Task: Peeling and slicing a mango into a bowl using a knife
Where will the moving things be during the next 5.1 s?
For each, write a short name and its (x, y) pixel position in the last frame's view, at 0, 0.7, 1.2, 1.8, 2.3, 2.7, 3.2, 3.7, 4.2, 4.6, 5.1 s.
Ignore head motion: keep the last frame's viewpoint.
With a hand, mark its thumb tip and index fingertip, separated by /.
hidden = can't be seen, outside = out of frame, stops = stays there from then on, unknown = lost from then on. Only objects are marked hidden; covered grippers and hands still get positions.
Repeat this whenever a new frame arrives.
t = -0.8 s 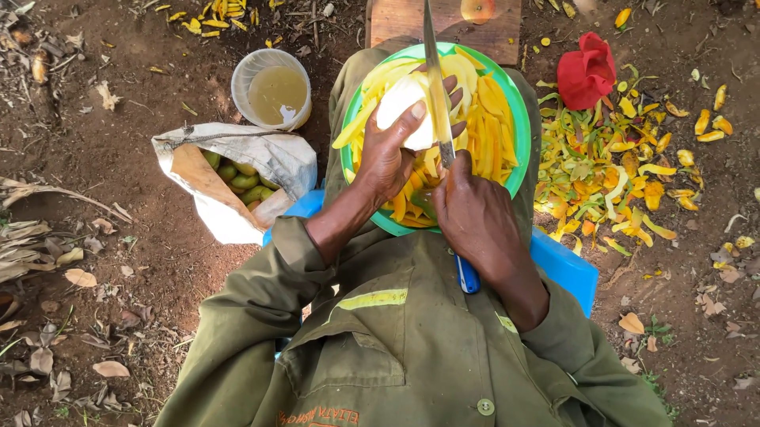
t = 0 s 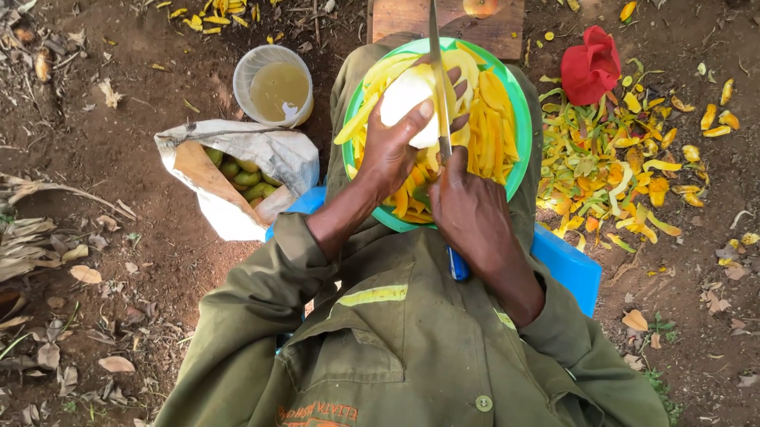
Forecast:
knife with blue handle: (444, 136) (466, 152) (485, 171) (481, 149) (499, 143) (441, 138) (434, 136) (442, 136) (447, 142) stops
peeled mango: (411, 107) (406, 102) (412, 98) (413, 103) (413, 97) (389, 84) (391, 89) (402, 102) (406, 105) (415, 108) (405, 100)
left hand: (432, 107)/(432, 62) (422, 91)/(441, 68) (434, 103)/(385, 80) (436, 105)/(442, 65) (432, 98)/(434, 69) (396, 70)/(403, 59) (398, 82)/(406, 49) (412, 89)/(430, 66) (425, 96)/(440, 76) (430, 106)/(443, 68) (421, 89)/(435, 58)
right hand: (438, 180)/(453, 164) (467, 188)/(477, 188) (486, 204)/(496, 207) (482, 169)/(492, 173) (498, 163)/(503, 173) (444, 177)/(452, 165) (438, 178)/(447, 169) (447, 172)/(457, 173) (448, 184)/(459, 169) (439, 188)/(453, 177) (448, 183)/(461, 182)

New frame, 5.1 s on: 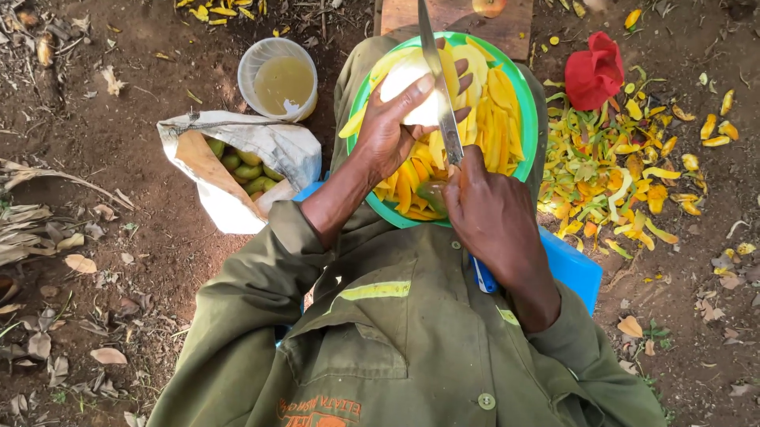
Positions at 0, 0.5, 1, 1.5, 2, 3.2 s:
knife with blue handle: (451, 140) (498, 119) (508, 114) (512, 115) (464, 107) (452, 129)
peeled mango: (414, 93) (437, 108) (440, 110) (380, 60) (375, 59) (417, 93)
left hand: (431, 81)/(446, 51) (457, 107)/(468, 72) (453, 111)/(467, 69) (384, 51)/(388, 10) (381, 50)/(380, 11) (424, 92)/(436, 60)
right hand: (454, 178)/(468, 177) (458, 134)/(472, 116) (474, 128)/(478, 129) (480, 134)/(488, 131) (440, 130)/(470, 126) (451, 169)/(466, 148)

